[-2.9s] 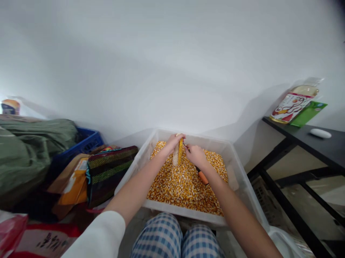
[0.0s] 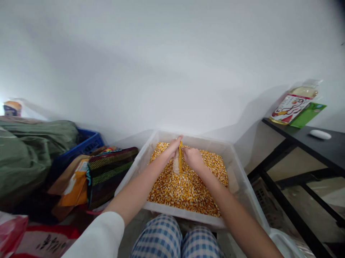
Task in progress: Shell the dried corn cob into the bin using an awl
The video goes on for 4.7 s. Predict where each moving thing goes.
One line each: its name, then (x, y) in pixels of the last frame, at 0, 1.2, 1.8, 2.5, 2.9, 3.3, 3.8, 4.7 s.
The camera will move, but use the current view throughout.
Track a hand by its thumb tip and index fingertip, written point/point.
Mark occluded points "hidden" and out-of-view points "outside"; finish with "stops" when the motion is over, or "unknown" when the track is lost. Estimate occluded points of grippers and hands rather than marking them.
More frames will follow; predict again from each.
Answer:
dried yellow corn cob: (178, 156) (174, 150) (167, 147) (167, 147) (167, 150) (166, 151) (167, 151) (173, 153)
left hand: (184, 137)/(184, 140) (172, 128)/(174, 134) (163, 127)/(165, 133) (164, 128)/(166, 134) (167, 131)/(168, 136) (168, 132)/(169, 137) (168, 132)/(169, 137) (182, 135)/(181, 141)
right hand: (184, 151)/(184, 153) (182, 149)/(182, 151) (178, 158)/(180, 161) (176, 159)/(178, 161) (174, 162)/(176, 165) (172, 163)/(173, 167) (173, 163)/(173, 167) (175, 166)/(175, 169)

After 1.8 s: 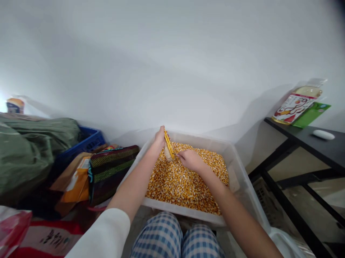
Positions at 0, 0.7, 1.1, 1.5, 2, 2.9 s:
dried yellow corn cob: (168, 145) (167, 146) (168, 149) (167, 150) (167, 150) (174, 151)
left hand: (164, 126)/(166, 131) (165, 127)/(167, 132) (168, 130)/(169, 134) (169, 130)/(170, 135) (169, 131)/(170, 135) (183, 134)/(182, 139)
right hand: (178, 156)/(180, 160) (177, 157)/(178, 160) (175, 161)/(176, 163) (172, 161)/(174, 166) (173, 161)/(174, 166) (176, 165)/(176, 168)

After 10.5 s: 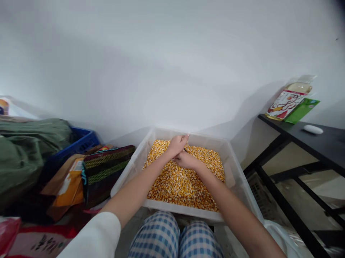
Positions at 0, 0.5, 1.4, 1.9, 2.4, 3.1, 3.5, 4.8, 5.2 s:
dried yellow corn cob: (177, 150) (171, 144) (168, 148) (169, 150) (171, 150) (175, 150) (169, 147) hidden (173, 145)
awl with orange and black handle: (191, 161) (190, 161) (189, 161) (189, 162) (190, 161) (191, 160) (192, 162) (186, 156) (185, 158)
left hand: (188, 135)/(184, 144) (173, 125)/(175, 135) (167, 128)/(170, 134) (170, 131)/(172, 137) (175, 132)/(177, 139) (188, 138)/(183, 147) (192, 141)/(186, 148) unknown
right hand: (175, 160)/(174, 162) (175, 160)/(176, 163) (176, 155)/(176, 157) (174, 157)/(175, 160) (175, 158)/(176, 162) (176, 158)/(173, 157) (173, 165)/(171, 165) (174, 147)/(176, 150) (170, 155)/(174, 149)

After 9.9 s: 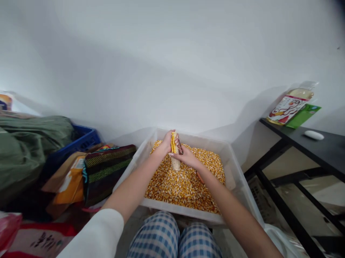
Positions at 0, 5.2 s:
dried yellow corn cob: (175, 150) (184, 149)
right hand: (171, 156)/(173, 151) (186, 140)/(184, 140)

